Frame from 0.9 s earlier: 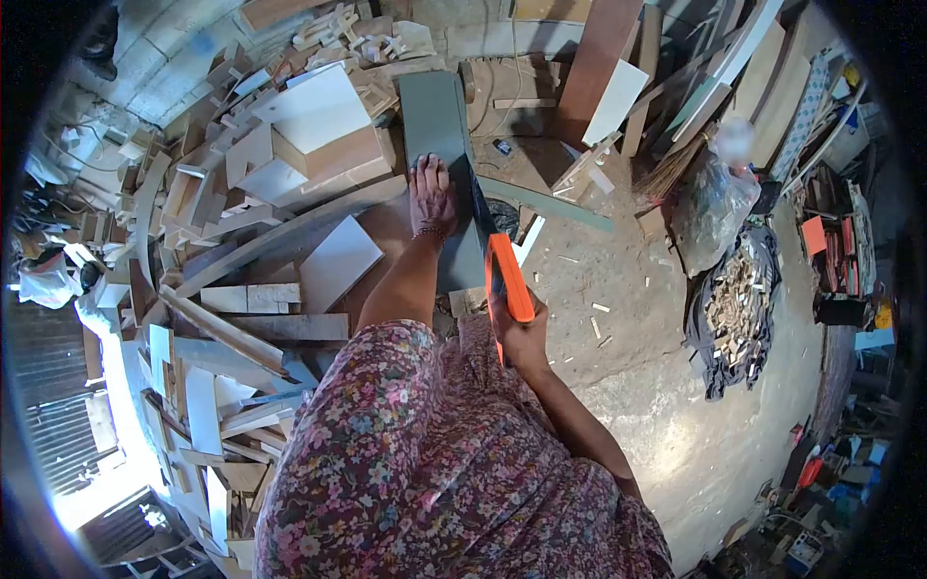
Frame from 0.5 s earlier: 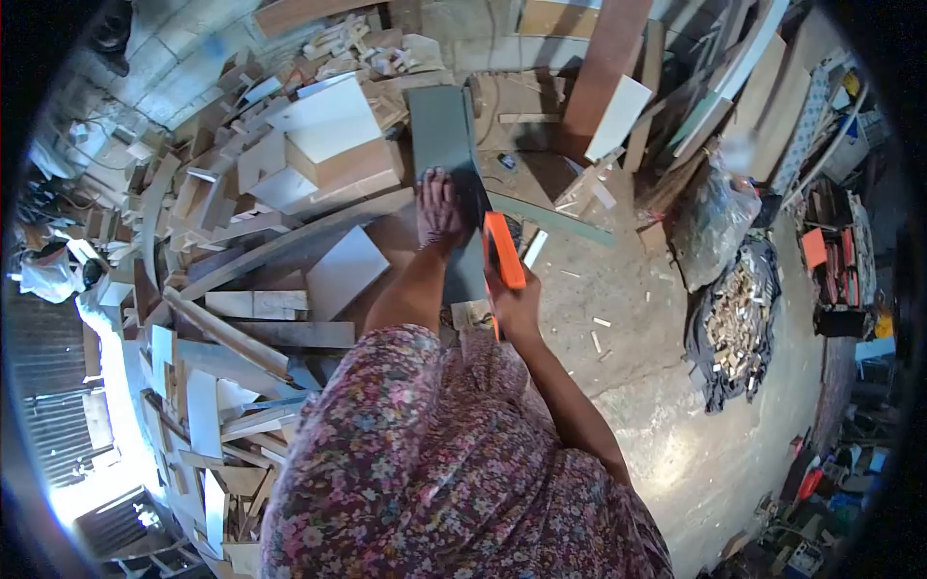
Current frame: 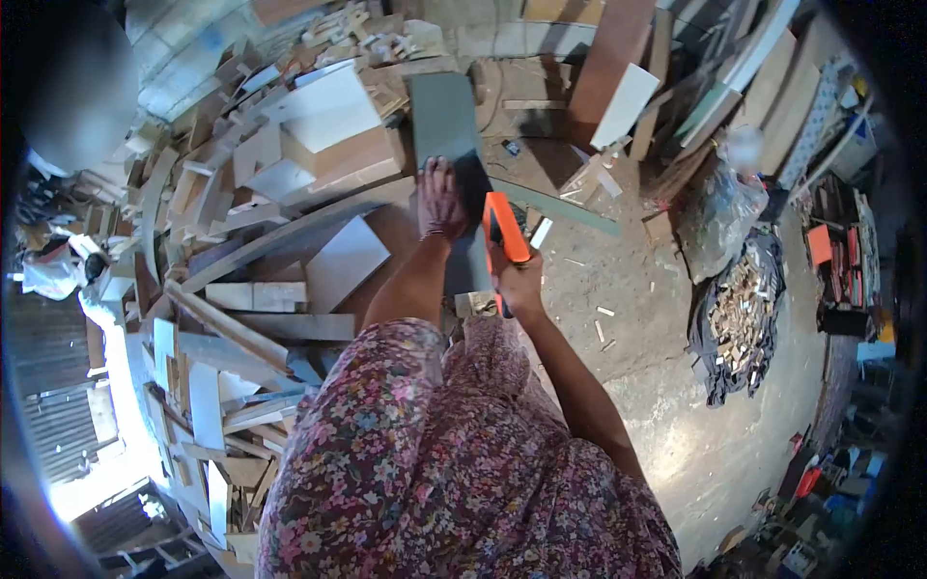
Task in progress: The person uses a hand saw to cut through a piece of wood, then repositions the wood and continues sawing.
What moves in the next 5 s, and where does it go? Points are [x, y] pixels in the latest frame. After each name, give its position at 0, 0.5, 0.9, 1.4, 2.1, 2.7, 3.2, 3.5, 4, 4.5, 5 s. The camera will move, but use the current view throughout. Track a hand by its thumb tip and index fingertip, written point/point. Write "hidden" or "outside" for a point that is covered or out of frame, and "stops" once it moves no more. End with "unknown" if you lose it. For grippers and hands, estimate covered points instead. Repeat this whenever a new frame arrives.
hand saw with orange handle: [500, 223] [498, 254] [516, 274] [502, 229] [501, 219] [502, 207] [506, 181] [504, 197] [508, 227] [508, 225] [502, 221]
left hand: [459, 189]/[449, 166] [459, 192]/[452, 166] [458, 190]/[451, 165] [456, 192]/[450, 167] [456, 190]/[451, 167] [456, 190]/[448, 167] [460, 187]/[452, 165] [458, 188]/[449, 167] [457, 190]/[450, 166] [455, 168]/[454, 150] [461, 167]/[468, 134]
right hand: [493, 246]/[494, 248] [485, 290]/[491, 287] [505, 313]/[509, 305] [490, 268]/[496, 266] [488, 252]/[493, 248] [488, 243]/[491, 242] [493, 206]/[497, 213] [492, 226]/[497, 229] [494, 262]/[502, 259] [493, 256]/[499, 254] [493, 251]/[498, 247]

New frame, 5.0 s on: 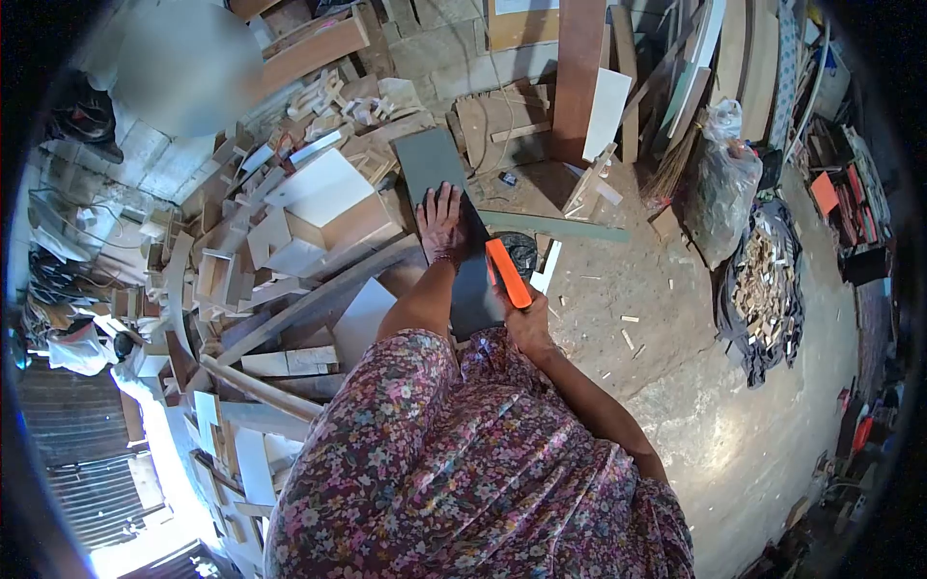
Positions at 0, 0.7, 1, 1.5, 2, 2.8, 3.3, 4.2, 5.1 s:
left hand: [457, 216]/[456, 185] [449, 199]/[445, 180] [449, 183]/[452, 159] [452, 179]/[463, 166] [457, 179]/[462, 169] [457, 177]/[463, 167] [446, 196]/[435, 173] [456, 224]/[438, 198] [457, 218]/[443, 193]

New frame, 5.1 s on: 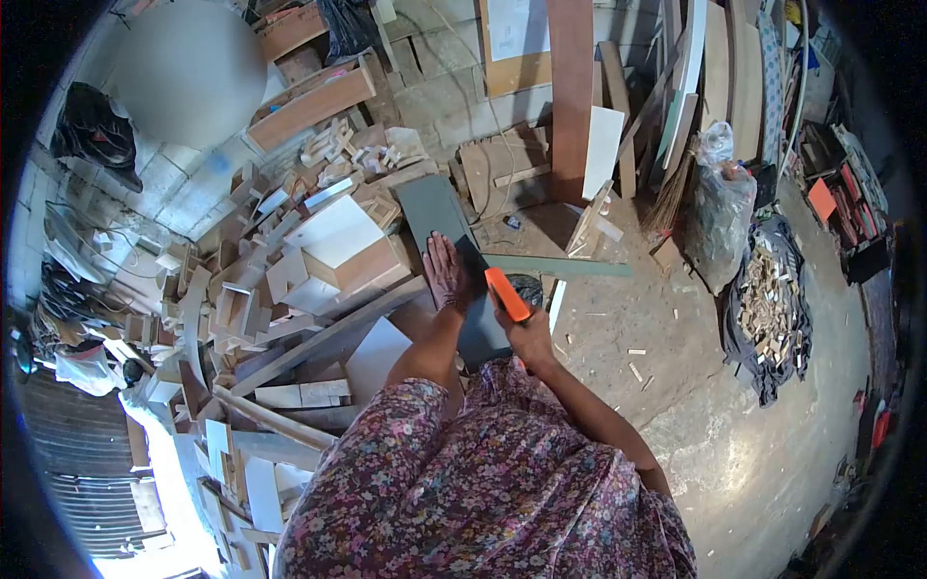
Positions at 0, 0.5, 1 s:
hand saw with orange handle: [498, 285] [507, 302] [498, 289]
right hand: [498, 316]/[505, 313] [508, 333]/[513, 333] [496, 324]/[503, 316]

